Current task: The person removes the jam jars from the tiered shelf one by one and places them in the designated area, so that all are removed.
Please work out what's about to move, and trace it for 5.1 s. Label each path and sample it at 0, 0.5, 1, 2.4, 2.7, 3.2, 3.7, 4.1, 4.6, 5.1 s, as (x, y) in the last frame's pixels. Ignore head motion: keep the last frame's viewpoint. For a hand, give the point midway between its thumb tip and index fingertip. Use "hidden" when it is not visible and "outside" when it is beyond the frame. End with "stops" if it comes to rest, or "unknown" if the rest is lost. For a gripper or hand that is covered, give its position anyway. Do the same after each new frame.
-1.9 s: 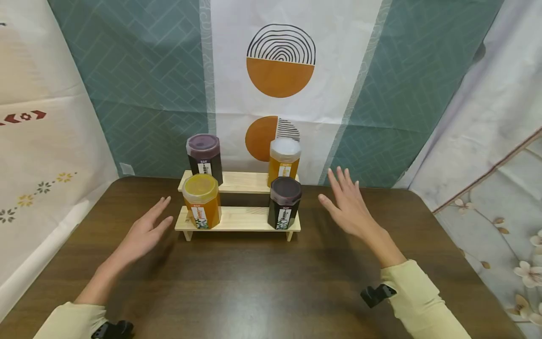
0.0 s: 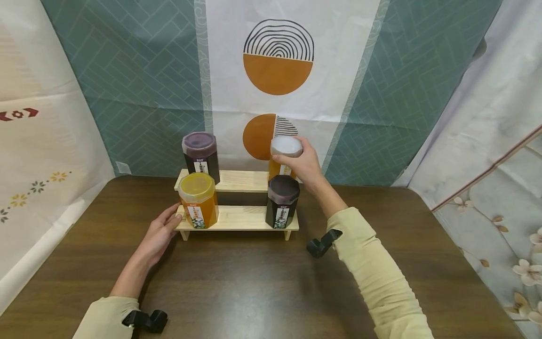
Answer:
orange jam jar with white lid: (285, 158) (300, 160) (318, 166) (318, 192) stops
dark jam jar with purple lid: (202, 156) (202, 156) (202, 156) (202, 156) (202, 156) (202, 156) (201, 157) (202, 157) (214, 153) (254, 142)
right hand: (280, 146) (297, 144) (315, 149) (321, 171) (309, 151) (251, 132) (200, 140) (193, 144) (206, 136) (245, 122)

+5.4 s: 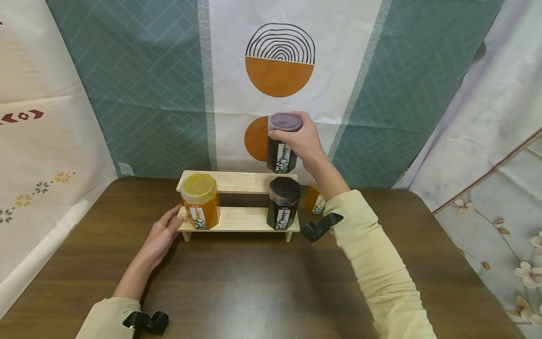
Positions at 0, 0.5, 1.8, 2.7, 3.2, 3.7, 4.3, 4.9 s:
dark jam jar with purple lid: (284, 143) (327, 154) (354, 197) stops
dark jam jar with black lid: (283, 203) (283, 203) (283, 203) (283, 203) (283, 203) (281, 204) (292, 204) (322, 206)
right hand: (277, 123) (323, 135) (355, 185) (350, 167) (304, 181) (276, 191) (288, 191) (319, 193)

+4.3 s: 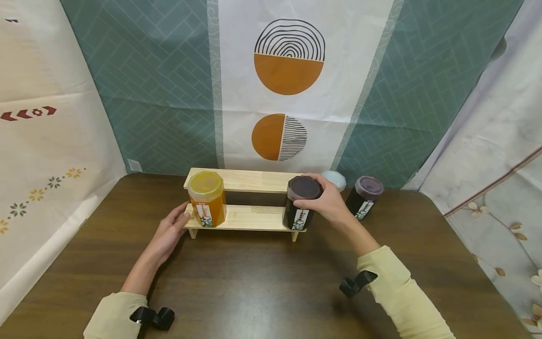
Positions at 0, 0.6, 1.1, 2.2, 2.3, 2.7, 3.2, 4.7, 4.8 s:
dark jam jar with black lid: (301, 203) (330, 206) (333, 217) stops
orange jam jar with yellow lid: (207, 199) (207, 199) (207, 199) (207, 199) (207, 199) (207, 199) (208, 199) (310, 188) (321, 188)
right hand: (295, 190) (327, 193) (331, 206) (292, 182) (279, 181) (230, 183) (200, 185) (307, 172) (320, 171)

